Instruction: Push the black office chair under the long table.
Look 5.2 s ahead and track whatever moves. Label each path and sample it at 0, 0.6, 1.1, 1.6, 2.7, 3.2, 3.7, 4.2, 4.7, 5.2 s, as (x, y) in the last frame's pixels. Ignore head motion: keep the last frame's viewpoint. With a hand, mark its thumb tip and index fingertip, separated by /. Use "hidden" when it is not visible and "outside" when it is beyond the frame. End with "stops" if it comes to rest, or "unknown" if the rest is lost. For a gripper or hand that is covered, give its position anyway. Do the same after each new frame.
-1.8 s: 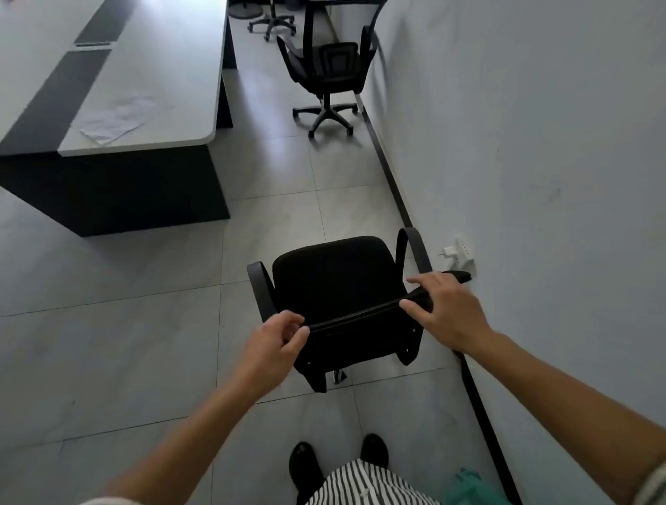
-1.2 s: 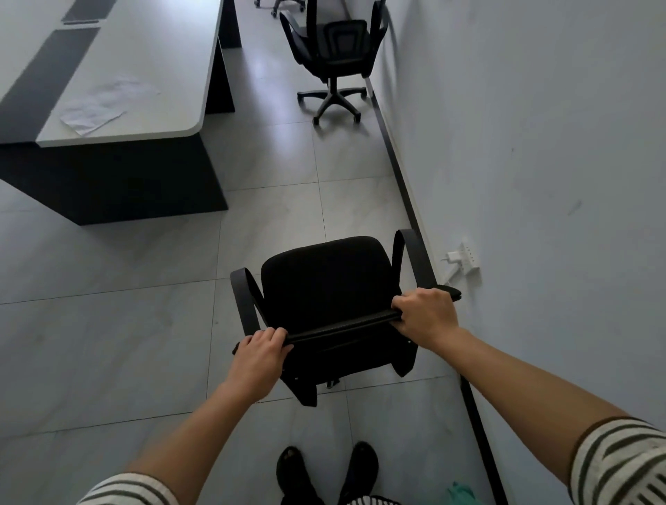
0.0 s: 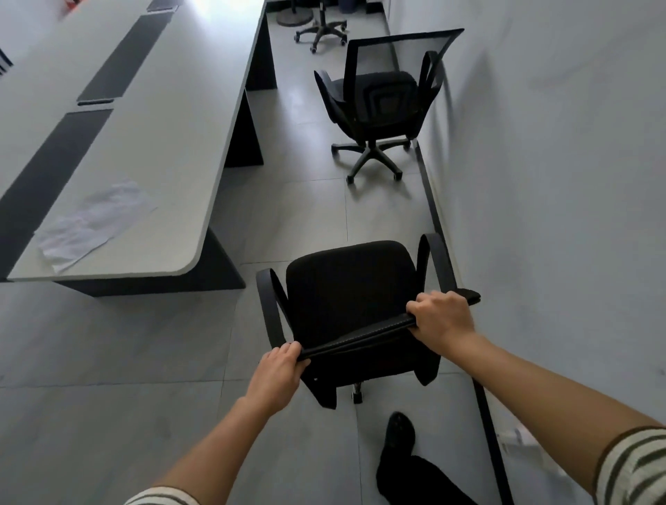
black office chair: (356, 312) (349, 277) (338, 228) (306, 204) (276, 195) (276, 172) (250, 165) stops
black office chair: (380, 104) (380, 104) (380, 104) (380, 104) (380, 104) (380, 104) (380, 104) (379, 88) (355, 55) (328, 29)
left hand: (308, 355)/(301, 362) (326, 244)/(316, 249) (315, 175)/(309, 183) (289, 134)/(288, 141) (240, 119)/(237, 126) (271, 56)/(270, 55) (358, 21)/(354, 19) (358, 51)/(356, 44) (346, 30)/(341, 24) outside/(319, 4)
right hand: (409, 322)/(420, 323) (402, 204)/(407, 202) (373, 138)/(377, 133) (325, 87)/(325, 89) (270, 74)/(268, 78) (317, 51)/(314, 48) (408, 36)/(412, 27) (415, 38)/(411, 41) (393, 10)/(389, 7) outside

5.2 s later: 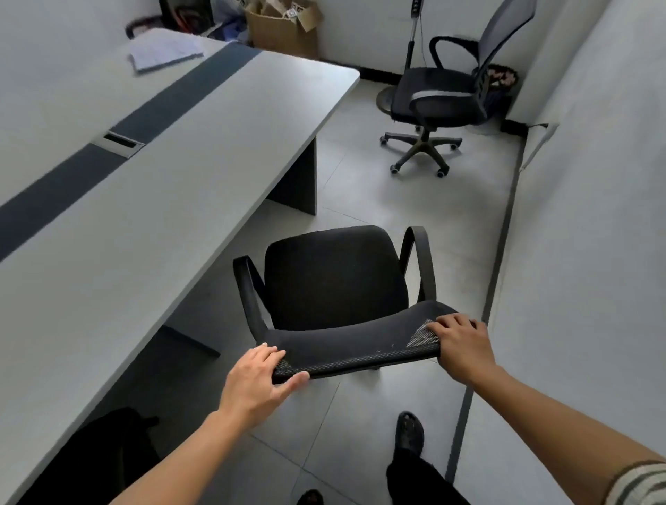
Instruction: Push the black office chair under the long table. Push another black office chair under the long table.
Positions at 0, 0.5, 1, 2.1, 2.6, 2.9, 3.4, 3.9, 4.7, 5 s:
black office chair: (341, 302) (304, 260) (301, 246) (336, 163) stops
black office chair with gray mesh back: (442, 94) (442, 94) (442, 94) (442, 94) (442, 94) (442, 94) (442, 94) (442, 94) (453, 80) (444, 76)
left hand: (305, 373)/(285, 347) (289, 268)/(280, 288) (245, 239)/(239, 260) (368, 172)/(365, 172) (414, 112)/(416, 113) (445, 74)/(447, 75) (505, 22)/(507, 24) outside outside/(513, 11) (508, 1)/(490, 22)
right hand: (438, 345)/(426, 321) (394, 230)/(378, 223) (351, 204)/(337, 196) (430, 180)/(428, 182) (511, 143)/(509, 144) (540, 120)/(538, 119) (579, 35)/(576, 36) outside outside outside

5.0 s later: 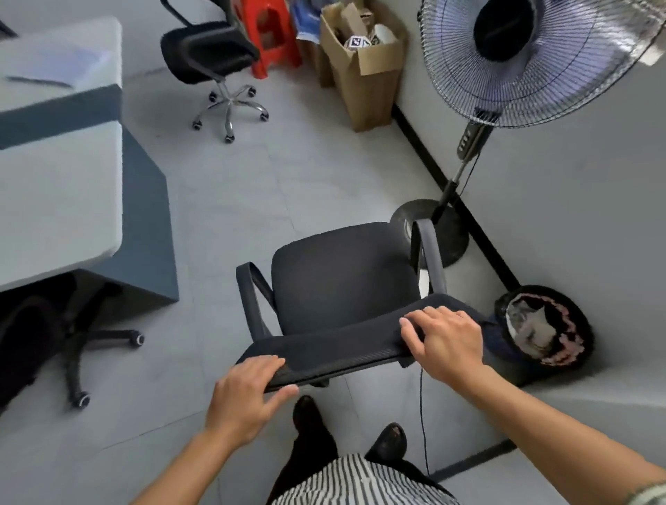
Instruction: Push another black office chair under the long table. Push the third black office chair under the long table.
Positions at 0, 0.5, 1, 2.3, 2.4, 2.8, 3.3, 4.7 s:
black office chair with gray mesh back: (349, 302) (315, 264) (284, 229) (205, 169) (202, 170) (192, 174) (200, 170) (200, 170)
left hand: (295, 380)/(284, 364) (235, 282)/(231, 293) (198, 212)/(198, 229) (138, 97)/(148, 122) (134, 95)/(144, 121) (131, 97)/(140, 112) (216, 21)/(218, 19) outside
right hand: (406, 320)/(413, 330) (342, 243)/(353, 257) (290, 175)/(307, 187) (186, 53)/(202, 63) (183, 53)/(200, 63) (172, 44)/(185, 56) (270, 11)/(267, 10) outside

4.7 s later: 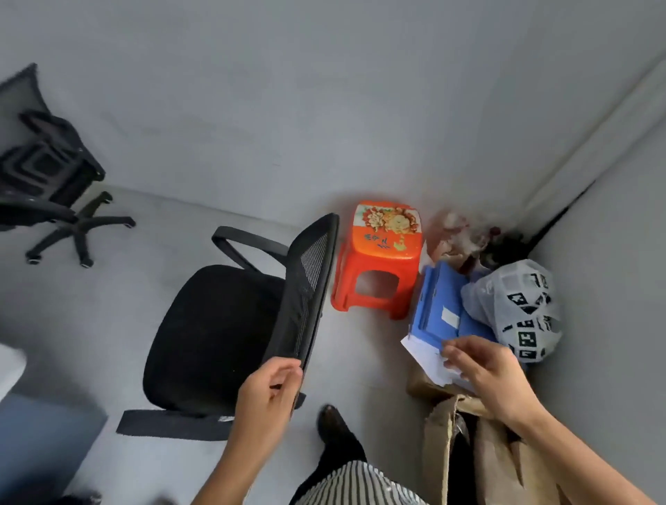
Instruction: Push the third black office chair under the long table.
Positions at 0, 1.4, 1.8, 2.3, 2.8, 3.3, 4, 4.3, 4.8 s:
black office chair with chrome base: (234, 333) (203, 296) (169, 276) (130, 257) (77, 275) (19, 302) (3, 313) (1, 318) outside
left hand: (299, 369)/(306, 365) (186, 288)/(192, 311) (128, 245)/(130, 265) (100, 186)/(112, 203) (34, 182)/(50, 197) outside outside outside outside
right hand: (445, 352)/(440, 356) (234, 200)/(244, 209) (173, 175)/(192, 186) (109, 130)/(126, 137) (27, 130)/(48, 134) outside outside outside outside

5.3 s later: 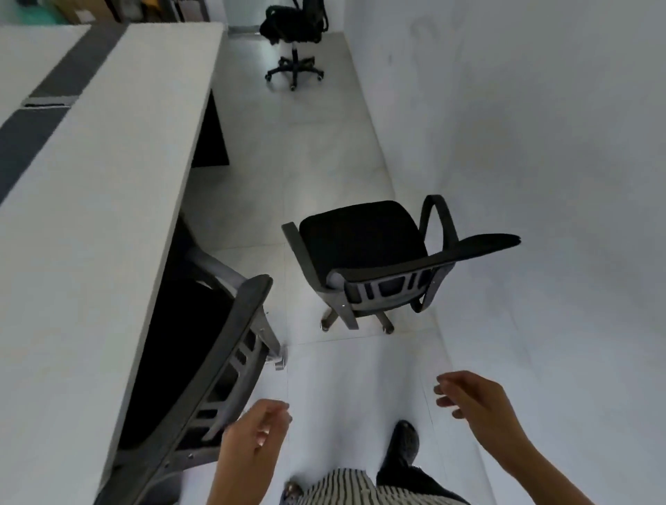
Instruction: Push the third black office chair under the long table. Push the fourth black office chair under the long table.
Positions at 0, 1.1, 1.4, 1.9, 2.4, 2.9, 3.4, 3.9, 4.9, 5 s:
black office chair with mesh back: (373, 260) (359, 241) (345, 215) (310, 178) (273, 163) (245, 157) (246, 156) (245, 144) (230, 162) (230, 162)
left hand: (285, 420)/(294, 413) (373, 216)/(368, 231) (357, 180)/(353, 193) (326, 128)/(325, 141) (287, 101)/(286, 112) (245, 85)/(248, 98) (222, 89)/(227, 100) (242, 67)/(243, 68) (293, 9)/(297, 4) (294, 1)/outside
right hand: (445, 387)/(437, 387) (442, 189)/(449, 204) (415, 157)/(421, 168) (365, 103)/(373, 115) (314, 75)/(322, 83) (268, 65)/(274, 74) (252, 67)/(259, 76) (279, 42)/(277, 42) outside outside

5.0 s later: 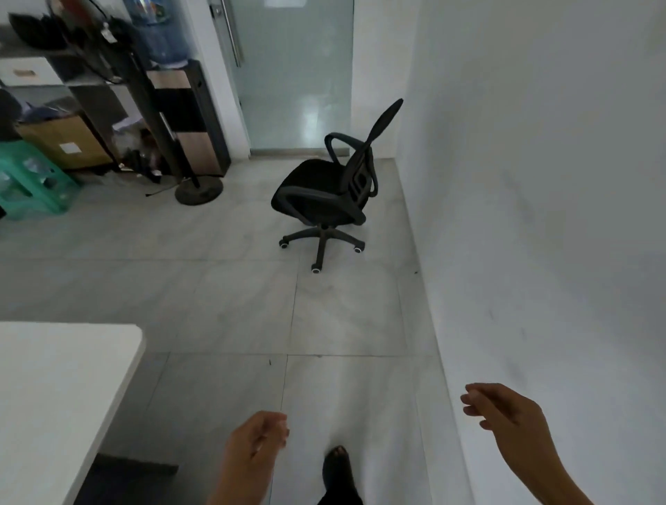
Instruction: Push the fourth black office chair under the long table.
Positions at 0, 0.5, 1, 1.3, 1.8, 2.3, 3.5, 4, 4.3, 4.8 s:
black office chair with mesh back: (328, 193) (328, 193) (328, 193) (328, 193) (340, 199) (315, 204) (219, 236) (166, 272) (132, 293) (83, 325)
left hand: (279, 433)/(290, 433) (338, 223)/(343, 222) (363, 136)/(366, 136) (372, 109)/(373, 109) (381, 128)/(371, 129) (348, 121)/(341, 140) (242, 132)/(247, 141) (178, 150)/(187, 161) (135, 175)/(145, 185) (66, 201)/(80, 215)
right hand: (473, 398)/(464, 395) (449, 234)/(444, 231) (417, 131)/(413, 129) (407, 107)/(403, 104) (390, 104)/(390, 106) (359, 110)/(362, 119) (230, 122)/(233, 129) (156, 140)/(163, 148) (116, 159)/(124, 167) (49, 185)/(57, 195)

